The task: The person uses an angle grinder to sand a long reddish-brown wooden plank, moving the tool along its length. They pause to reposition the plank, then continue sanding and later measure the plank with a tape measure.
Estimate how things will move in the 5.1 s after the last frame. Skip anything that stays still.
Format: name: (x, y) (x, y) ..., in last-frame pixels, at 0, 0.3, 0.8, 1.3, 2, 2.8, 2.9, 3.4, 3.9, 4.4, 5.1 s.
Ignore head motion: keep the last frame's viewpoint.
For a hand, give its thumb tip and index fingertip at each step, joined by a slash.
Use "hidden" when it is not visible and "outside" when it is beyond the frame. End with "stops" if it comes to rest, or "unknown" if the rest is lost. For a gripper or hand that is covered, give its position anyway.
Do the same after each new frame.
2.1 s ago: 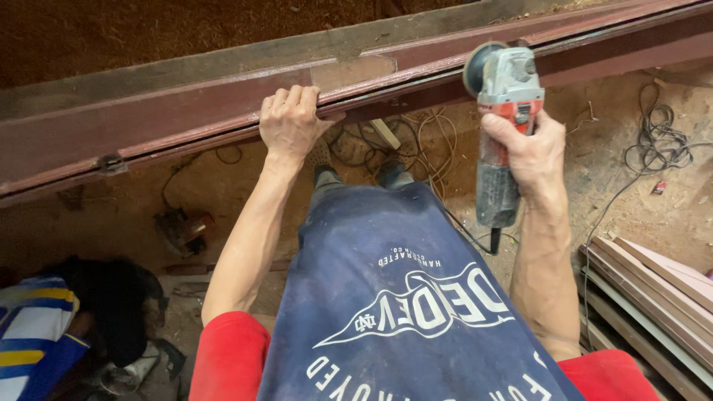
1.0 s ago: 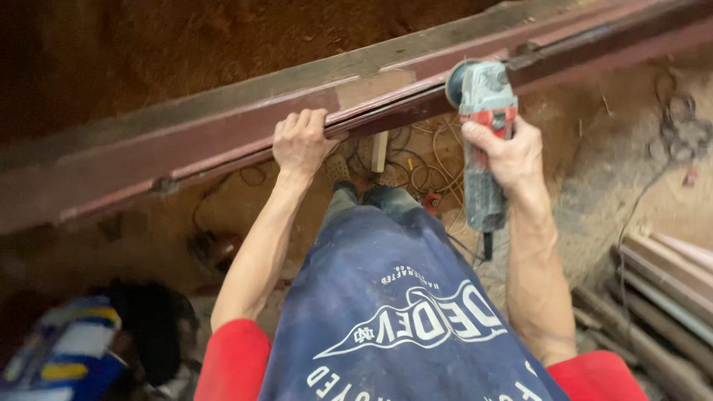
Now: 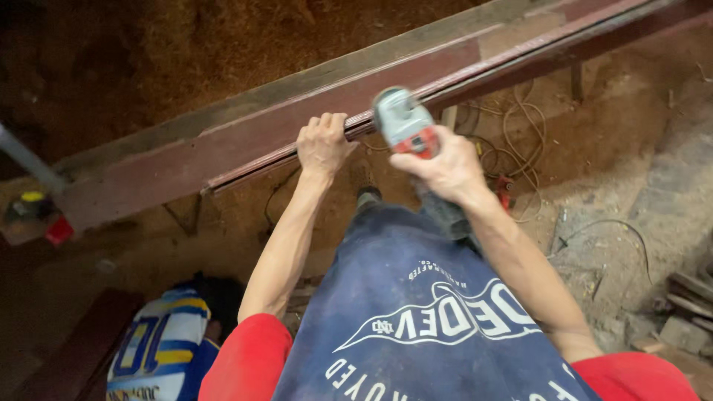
grey and orange angle grinder: (421, 154) (456, 145) (537, 122) (415, 153) (430, 153) (410, 164) (430, 158) (433, 152) (582, 103) (426, 152) (303, 205)
long narrow notched reddish-brown plank: (490, 70) (508, 64) (509, 56) (487, 66) (476, 67) (477, 67) (480, 67) (484, 69) (510, 56) (481, 70) (421, 87)
left hand: (355, 143)/(343, 118) (353, 142)/(344, 118) (372, 131)/(356, 107) (324, 145)/(302, 125) (321, 143)/(300, 133) (316, 137)/(301, 130) (316, 143)/(301, 130) (357, 136)/(345, 105) (367, 130)/(356, 102) (342, 140)/(335, 106) (257, 170)/(232, 155)
right hand: (396, 162)/(421, 135) (435, 147)/(451, 131) (521, 110)/(529, 101) (392, 157)/(408, 141) (409, 150)/(423, 134) (390, 169)/(408, 152) (409, 159)/(427, 142) (410, 160)/(434, 133) (565, 89)/(569, 79) (406, 160)/(425, 137) (281, 215)/(301, 190)

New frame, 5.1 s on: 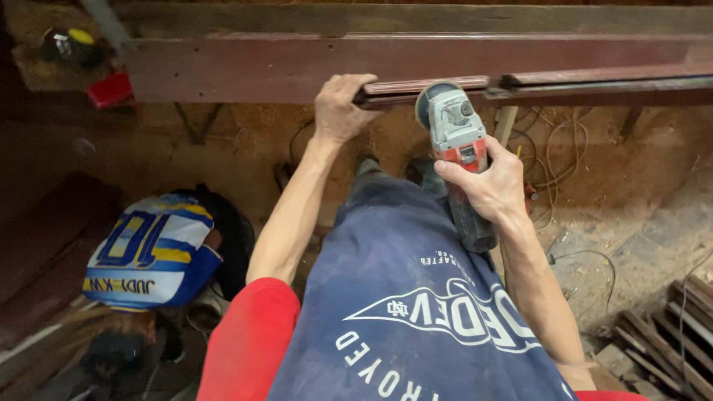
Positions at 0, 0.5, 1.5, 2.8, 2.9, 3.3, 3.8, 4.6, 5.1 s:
grey and orange angle grinder: (462, 162) (466, 159) (408, 158) (469, 168) (486, 168) (536, 180) (562, 174) (605, 173) (599, 171)
long narrow notched reddish-brown plank: (664, 80) (657, 79) (643, 86) (659, 82) (663, 84) (697, 83) (681, 68) (676, 112) (688, 88)
left hand: (386, 104)/(372, 78) (390, 102)/(372, 81) (381, 98)/(376, 80) (379, 103)/(371, 82) (382, 105)/(370, 81) (382, 106)/(372, 80) (440, 91)/(437, 61) (430, 136)/(450, 112) (417, 102)/(446, 70)
right hand: (439, 166)/(458, 144) (445, 162)/(465, 145) (385, 164)/(409, 143) (447, 170)/(469, 151) (466, 166)/(484, 154) (563, 166)/(541, 152) (583, 177)/(568, 151) (617, 182)/(608, 153) (613, 177)/(600, 150)

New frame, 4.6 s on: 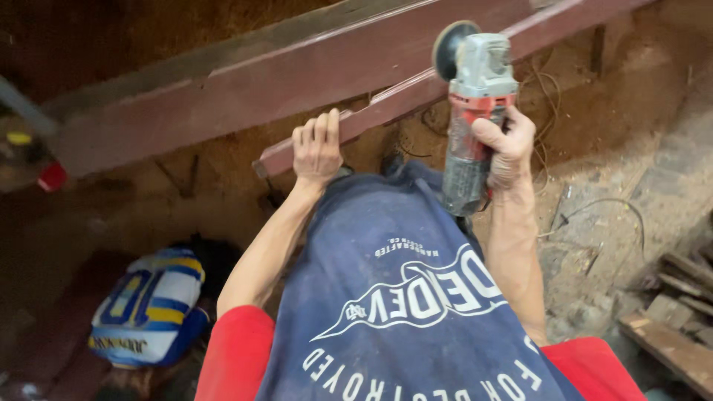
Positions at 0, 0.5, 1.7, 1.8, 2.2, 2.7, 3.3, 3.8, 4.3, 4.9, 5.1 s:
grey and orange angle grinder: (475, 118) (470, 117) (521, 114) (529, 109) (492, 88) (398, 108) (279, 148) (324, 136) (294, 140) (290, 142) (331, 130)
long narrow notched reddish-brown plank: (529, 36) (535, 9) outside outside outside outside outside outside outside stops
left hand: (329, 132)/(332, 105) (307, 105)/(320, 67) (431, 45)/outside (432, 49)/outside (492, 168)/(468, 99) (422, 186)/(398, 130) (267, 112)/(236, 76) (267, 110)/(242, 83) stops
right hand: (479, 123)/(478, 97) (475, 120)/(470, 97) (542, 115)/(521, 91) (559, 113)/(531, 88) (521, 99)/(505, 70) (371, 127)/(395, 93) (251, 155)/(281, 121) (296, 134)/(328, 112) (267, 147)/(299, 119) (263, 149)/(295, 117) (306, 129)/(335, 111)

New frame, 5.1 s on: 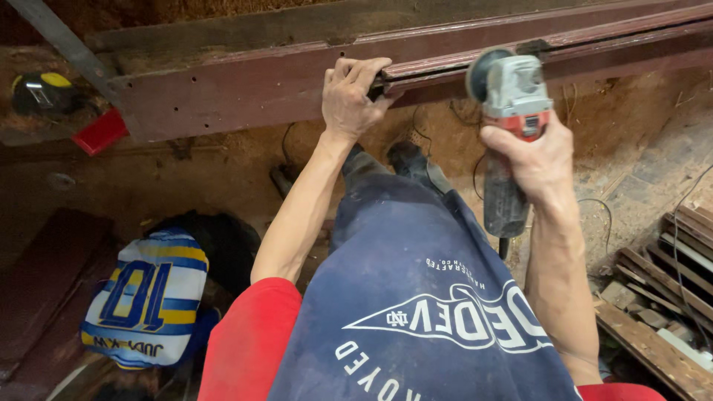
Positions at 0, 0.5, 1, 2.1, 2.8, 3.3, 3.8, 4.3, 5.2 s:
grey and orange angle grinder: (511, 136) (434, 145) (482, 140) (626, 120) (574, 123) (655, 118) (591, 118) (669, 111) outside
long narrow notched reddish-brown plank: (688, 22) (688, 28) (683, 33) (673, 17) (670, 14) (691, 20) (686, 17) (706, 17) (686, 18)
left hand: (397, 92)/(387, 61) (387, 92)/(388, 62) (395, 94)/(386, 62) (458, 75)/(449, 43) (469, 79)/(475, 41) (491, 73)/(496, 42) (489, 76)/(488, 46) (488, 73)/(492, 43) (528, 74)/(534, 31)
right hand: (488, 132)/(509, 114) (408, 152)/(436, 113) (455, 142)/(481, 110) (607, 117)/(624, 90) (556, 129)/(575, 89) (640, 102)/(652, 89) (570, 118)/(588, 90) (659, 95)/(667, 81) (701, 79)/(709, 65)

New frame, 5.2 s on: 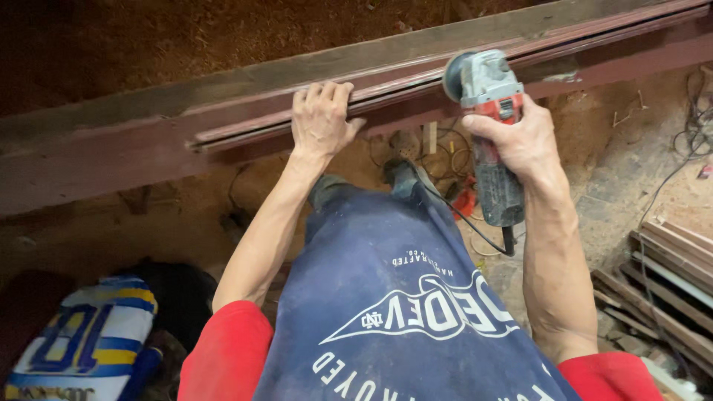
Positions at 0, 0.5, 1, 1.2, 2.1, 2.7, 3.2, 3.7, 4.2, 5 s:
grey and orange angle grinder: (492, 131) (529, 119) (442, 140) (496, 133) (463, 138) (592, 110) (665, 88) (550, 116) (627, 104) (613, 104)
long narrow notched reddish-brown plank: (507, 61) (464, 71) (488, 66) (503, 62) (504, 65) (511, 57) (505, 60) (455, 82) (454, 83) (459, 80)
left hand: (360, 124)/(347, 88) (370, 115)/(357, 84) (362, 119)/(356, 87) (385, 113)/(379, 80) (387, 109)/(386, 76) (423, 100)/(425, 69) (470, 86)/(469, 54) (421, 110)/(418, 78) (427, 104)/(424, 73) (450, 102)/(454, 65)
right hand: (469, 121)/(484, 107) (506, 113)/(521, 92) (417, 146)/(444, 111) (471, 134)/(492, 108) (441, 142)/(465, 110) (570, 104)/(579, 91) (648, 75)/(655, 61) (533, 123)/(550, 85) (612, 91)/(620, 76) (594, 98)/(601, 82)

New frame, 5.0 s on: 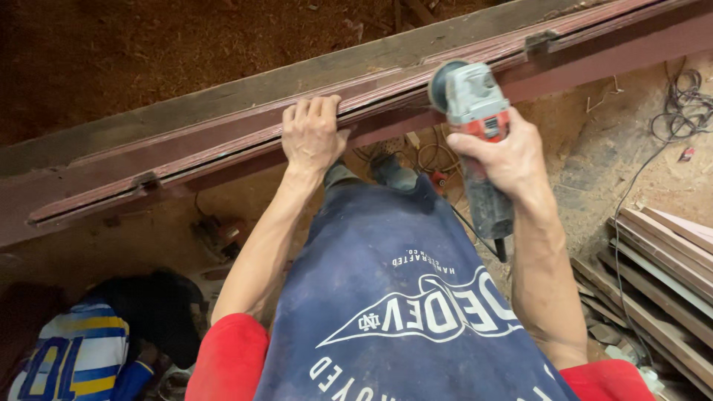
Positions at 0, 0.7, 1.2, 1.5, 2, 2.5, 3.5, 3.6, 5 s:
grey and orange angle grinder: (480, 143) (463, 141) (407, 155) (501, 141) (563, 135) (481, 148) (558, 114) (528, 121) (462, 139)
long narrow notched reddish-brown plank: (348, 111) (350, 111) (343, 113) (352, 109) (317, 110) (208, 147) stops
left hand: (345, 132)/(337, 99) (350, 127)/(340, 93) (321, 138)/(307, 109) (355, 124)/(346, 95) (395, 111)/(385, 79) (343, 117)/(331, 86) (364, 106)/(363, 82) (361, 110)/(362, 86) (370, 111)/(367, 84)
right hand: (455, 139)/(475, 116) (437, 148)/(463, 115) (379, 168)/(411, 126) (477, 135)/(496, 112) (552, 126)/(563, 108) (459, 152)/(478, 119) (540, 102)/(557, 84) (505, 115)/(525, 91) (435, 142)/(459, 108)

